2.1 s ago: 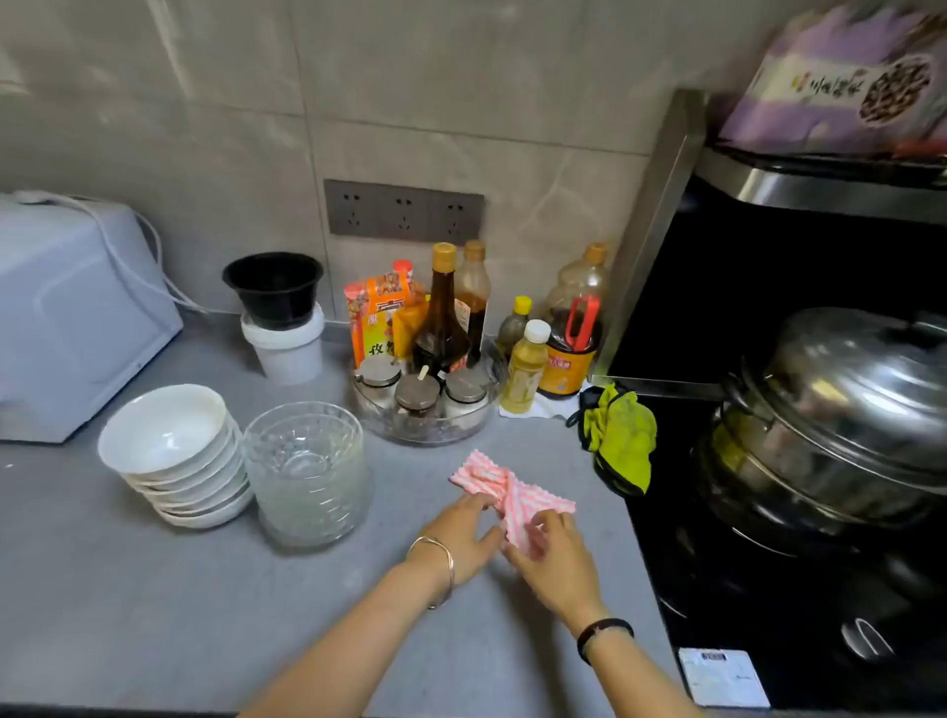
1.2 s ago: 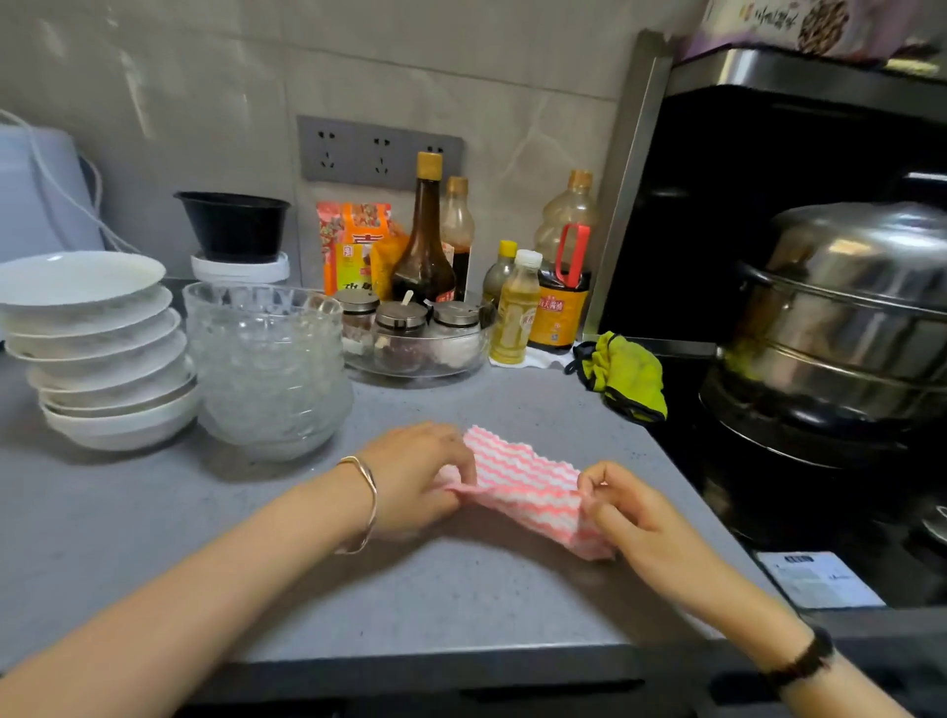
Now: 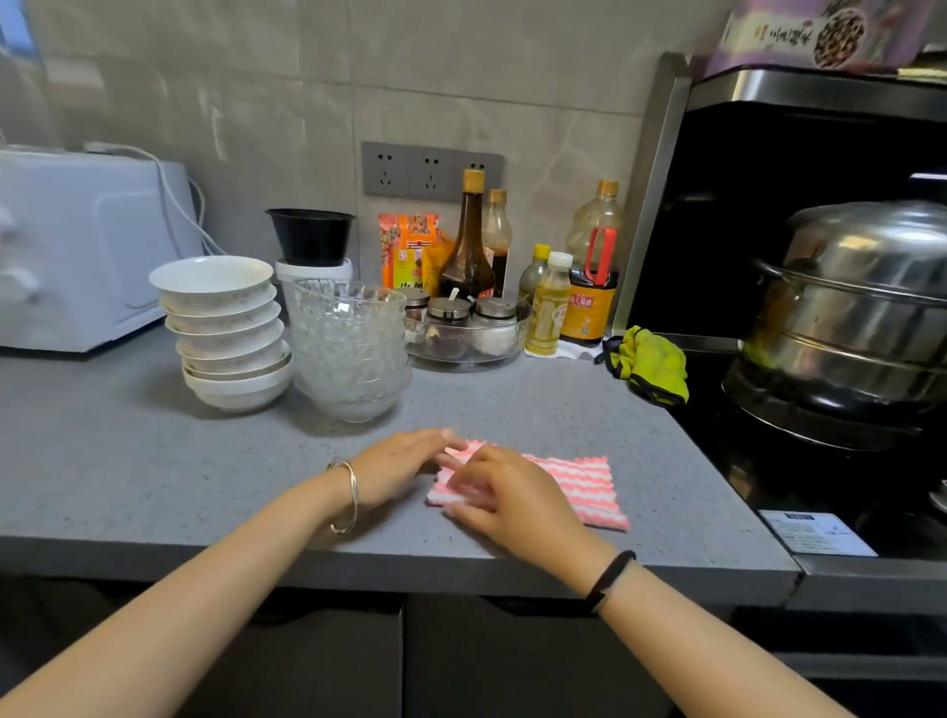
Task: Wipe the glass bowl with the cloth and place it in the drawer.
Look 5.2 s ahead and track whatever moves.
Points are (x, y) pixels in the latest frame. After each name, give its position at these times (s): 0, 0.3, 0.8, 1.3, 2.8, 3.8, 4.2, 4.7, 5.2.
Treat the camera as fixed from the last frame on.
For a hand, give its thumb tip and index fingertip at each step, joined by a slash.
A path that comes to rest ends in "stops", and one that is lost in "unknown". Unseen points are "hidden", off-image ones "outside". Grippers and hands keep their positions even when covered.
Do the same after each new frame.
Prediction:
pink and white striped cloth: (545, 484) (488, 448) (526, 349) (510, 481) (452, 363) (380, 334) (463, 301) (591, 315) (556, 331)
clear patterned glass bowl: (346, 318) (346, 318) (346, 318) (346, 318) (358, 316) (356, 306) (391, 254) (506, 384) (509, 372)
left hand: (465, 433)/(477, 450) (475, 473)/(480, 453) (509, 333)/(514, 328) (488, 450)/(480, 460) (375, 308)/(363, 306) (370, 278)/(362, 293) (382, 204)/(370, 244) (481, 319)/(495, 366) (468, 303)/(507, 359)
right hand: (438, 501)/(446, 479) (485, 410)/(481, 424) (574, 328)/(558, 331) (551, 460)/(550, 472) (456, 340)/(443, 343) (381, 316)/(373, 315) (466, 281)/(450, 275) (582, 312)/(565, 289) (562, 321)/(533, 290)

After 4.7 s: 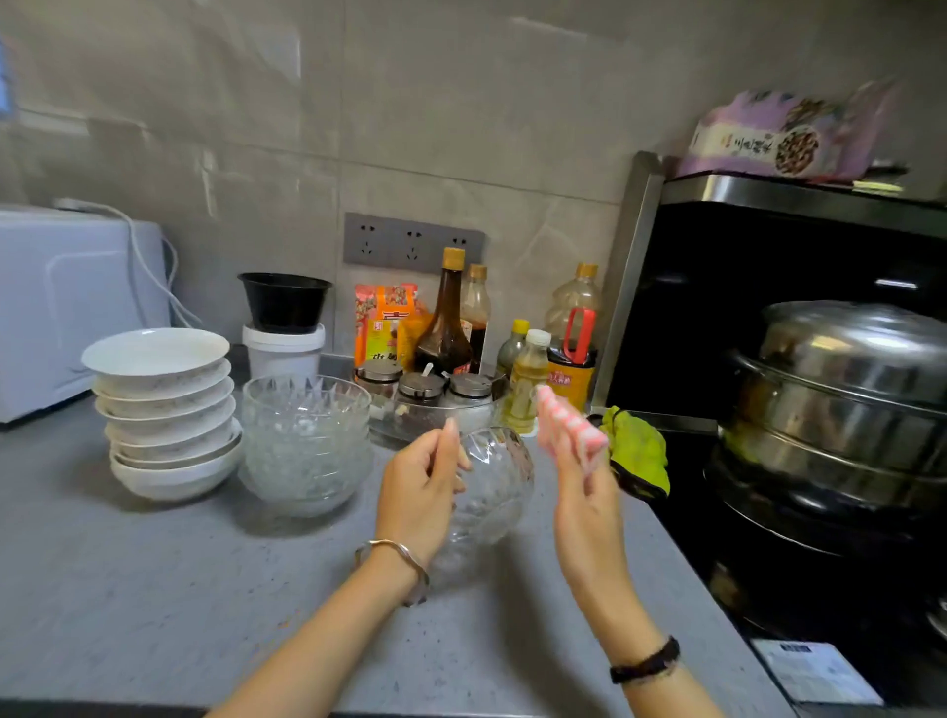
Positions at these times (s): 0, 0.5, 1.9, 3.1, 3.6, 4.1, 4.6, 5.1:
pink and white striped cloth: (568, 425) (529, 444) (547, 475) (459, 441) (513, 477) (526, 465) (418, 483) (483, 453)
clear patterned glass bowl: (476, 487) (479, 482) (471, 487) (426, 479) (449, 478) (454, 478) (419, 496) (433, 488)
left hand: (450, 419)/(463, 473) (432, 413)/(474, 475) (393, 389)/(419, 477) (375, 390)/(391, 475) (359, 404)/(368, 483) (393, 383)/(403, 468) (387, 390)/(418, 466) (381, 391)/(383, 483)
right hand: (558, 424)/(541, 392) (536, 437)/(506, 395) (541, 413)/(517, 430) (467, 407)/(436, 366) (519, 428)/(473, 430) (521, 401)/(488, 423) (428, 451)/(413, 384) (491, 408)/(463, 361)

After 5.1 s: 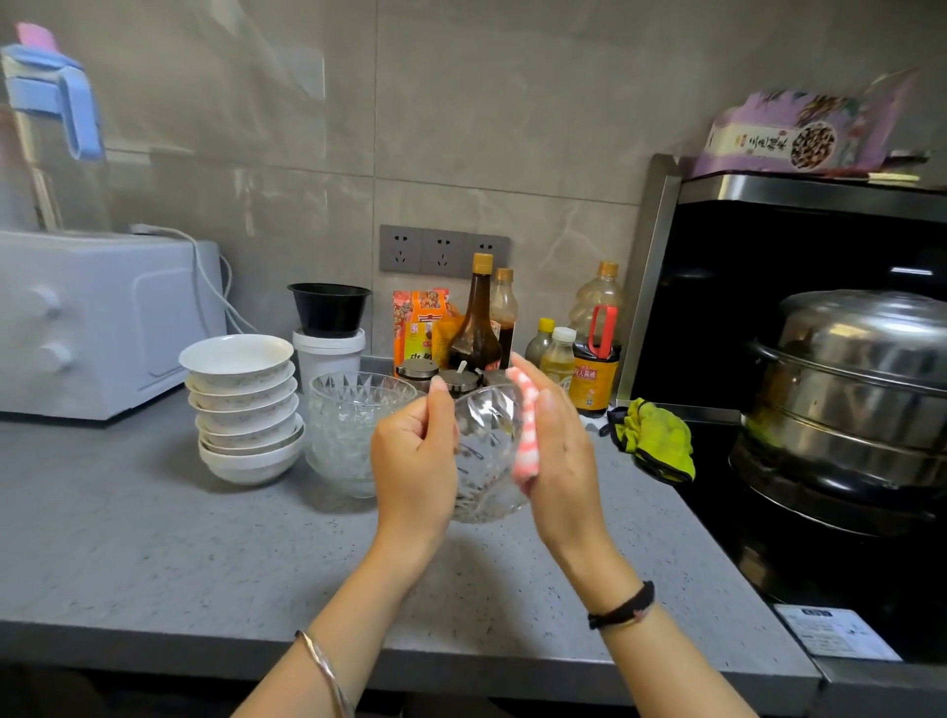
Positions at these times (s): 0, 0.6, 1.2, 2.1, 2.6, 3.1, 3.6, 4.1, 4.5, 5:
pink and white striped cloth: (525, 426) (582, 458) (496, 425) (500, 418) (570, 431) (456, 438) (513, 417) (541, 427) (567, 437) (570, 426)
clear patterned glass bowl: (487, 453) (516, 442) (479, 449) (476, 444) (505, 434) (491, 436) (477, 438) (483, 439) (510, 417) (491, 448)
left hand: (438, 378)/(444, 451) (424, 377)/(460, 445) (446, 374)/(466, 443) (436, 370)/(461, 436) (423, 352)/(467, 406) (432, 364)/(475, 410) (414, 364)/(444, 416) (413, 377)/(440, 427) (441, 371)/(486, 390) (487, 430)/(498, 439)
right hand: (532, 389)/(505, 351) (578, 396)/(555, 413) (505, 386)/(478, 353) (507, 369)/(473, 348) (571, 371)/(559, 414) (467, 405)/(447, 355) (521, 382)/(502, 334) (552, 369)/(516, 357) (599, 377)/(554, 419) (587, 358)/(549, 376)

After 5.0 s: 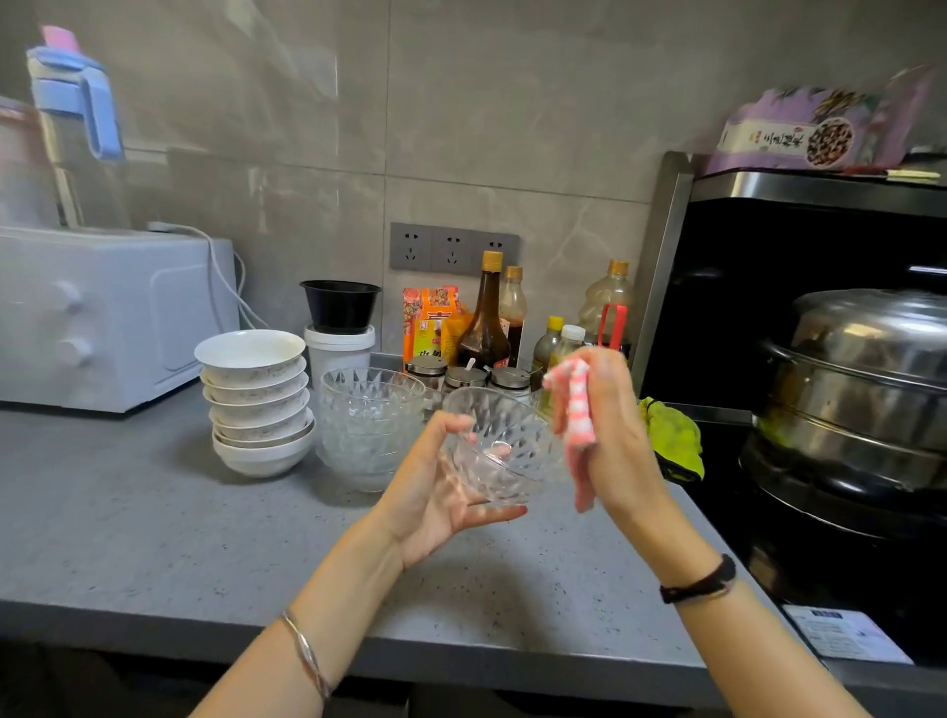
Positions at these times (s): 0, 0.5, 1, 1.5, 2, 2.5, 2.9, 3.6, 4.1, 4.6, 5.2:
pink and white striped cloth: (577, 422) (504, 450) (511, 471) (515, 471) (506, 461) (476, 462) (488, 458) (474, 476) (471, 449) (486, 474) (489, 468)
clear patterned glass bowl: (499, 443) (482, 429) (487, 440) (493, 439) (494, 428) (492, 424) (486, 418) (496, 432) (491, 415) (481, 439) (478, 436)
left hand: (494, 425)/(506, 435) (453, 416)/(473, 407) (440, 415)/(455, 405) (447, 406)/(465, 403) (487, 424)/(472, 407) (436, 392)/(454, 379) (461, 397)/(472, 380) (442, 397)/(467, 390) (458, 388)/(457, 376) (440, 390)/(468, 385) (441, 402)/(455, 387)
right hand: (595, 354)/(557, 372) (475, 522)/(468, 444) (540, 559)/(499, 505) (489, 529)/(490, 482) (501, 513)/(499, 504) (480, 534)/(453, 486) (497, 525)/(475, 498) (455, 556)/(449, 478) (477, 501)/(464, 491) (521, 540)/(473, 492) (508, 519)/(490, 489)

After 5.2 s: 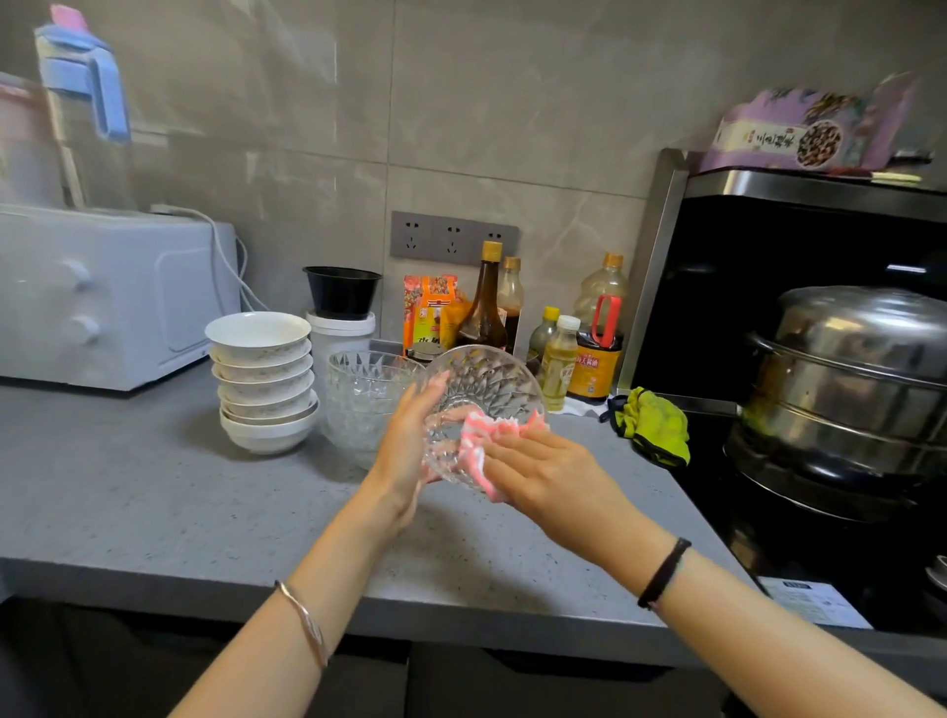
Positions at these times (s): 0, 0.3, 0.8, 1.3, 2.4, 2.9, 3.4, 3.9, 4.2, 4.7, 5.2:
pink and white striped cloth: (488, 444) (474, 457) (488, 437) (497, 423) (491, 403) (464, 442) (482, 440) (501, 428) (550, 403) (537, 378) (481, 405)
clear patterned glass bowl: (479, 413) (477, 414) (475, 412) (476, 428) (491, 444) (504, 417) (490, 426) (482, 447) (511, 437) (480, 428) (459, 430)
left hand: (445, 380)/(458, 367) (434, 376)/(454, 367) (431, 368)/(450, 357) (446, 376)/(469, 364) (459, 373)/(489, 378) (448, 370)/(485, 378) (436, 373)/(470, 380) (451, 375)/(492, 415) (473, 388)/(497, 426) (431, 369)/(447, 416) (421, 379)/(460, 409)
right hand: (505, 492)/(489, 464) (496, 504)/(471, 477) (501, 494)/(491, 454) (544, 472)/(490, 431) (488, 461)/(461, 386) (446, 497)/(445, 418) (445, 499)/(464, 429) (482, 450)/(475, 442) (543, 392)/(520, 367) (519, 390)/(503, 352) (475, 412)/(479, 344)

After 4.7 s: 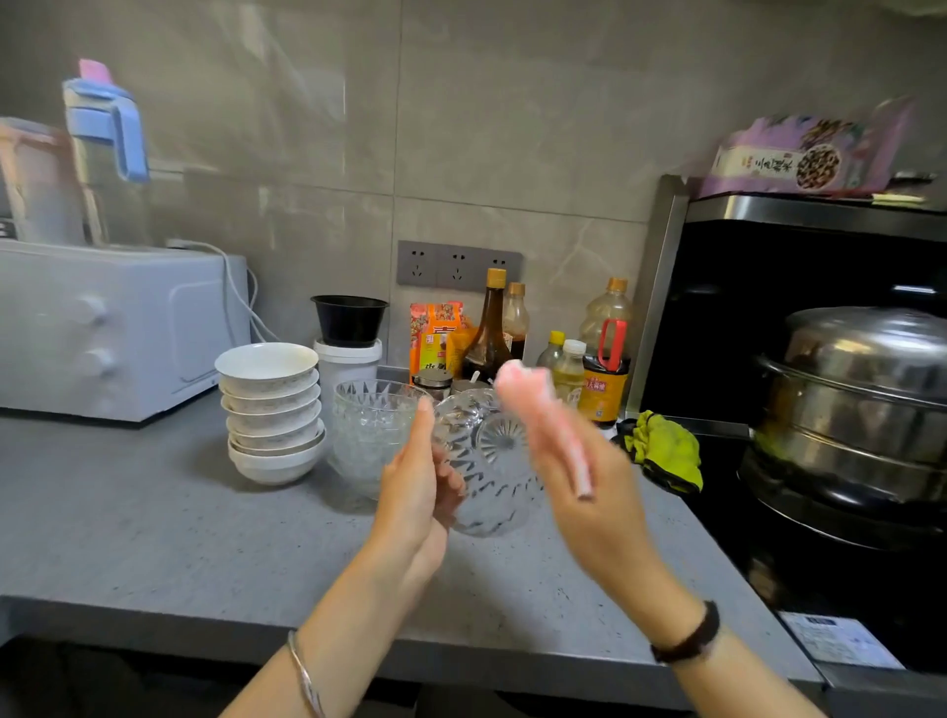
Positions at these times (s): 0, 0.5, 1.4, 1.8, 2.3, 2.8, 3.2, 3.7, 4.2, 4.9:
pink and white striped cloth: (542, 415) (486, 443) (484, 460) (496, 466) (546, 475) (546, 556) (564, 568) stops
clear patterned glass bowl: (487, 460) (465, 463) (468, 460) (472, 454) (493, 498) (475, 490) (492, 490) (550, 504) (733, 697) outside
left hand: (436, 401)/(453, 448) (426, 411)/(466, 441) (430, 402)/(465, 444) (431, 400)/(459, 442) (442, 430)/(442, 484) (431, 426)/(447, 455) (426, 424)/(447, 487) (499, 435)/(556, 502) (743, 702)/(700, 634) outside
right hand: (525, 423)/(508, 385) (481, 446)/(484, 376) (483, 457)/(493, 384) (468, 491)/(478, 414) (544, 425)/(518, 419) (540, 496)/(532, 483) (480, 470)/(512, 420) (514, 537)/(587, 447) outside/(891, 655) outside

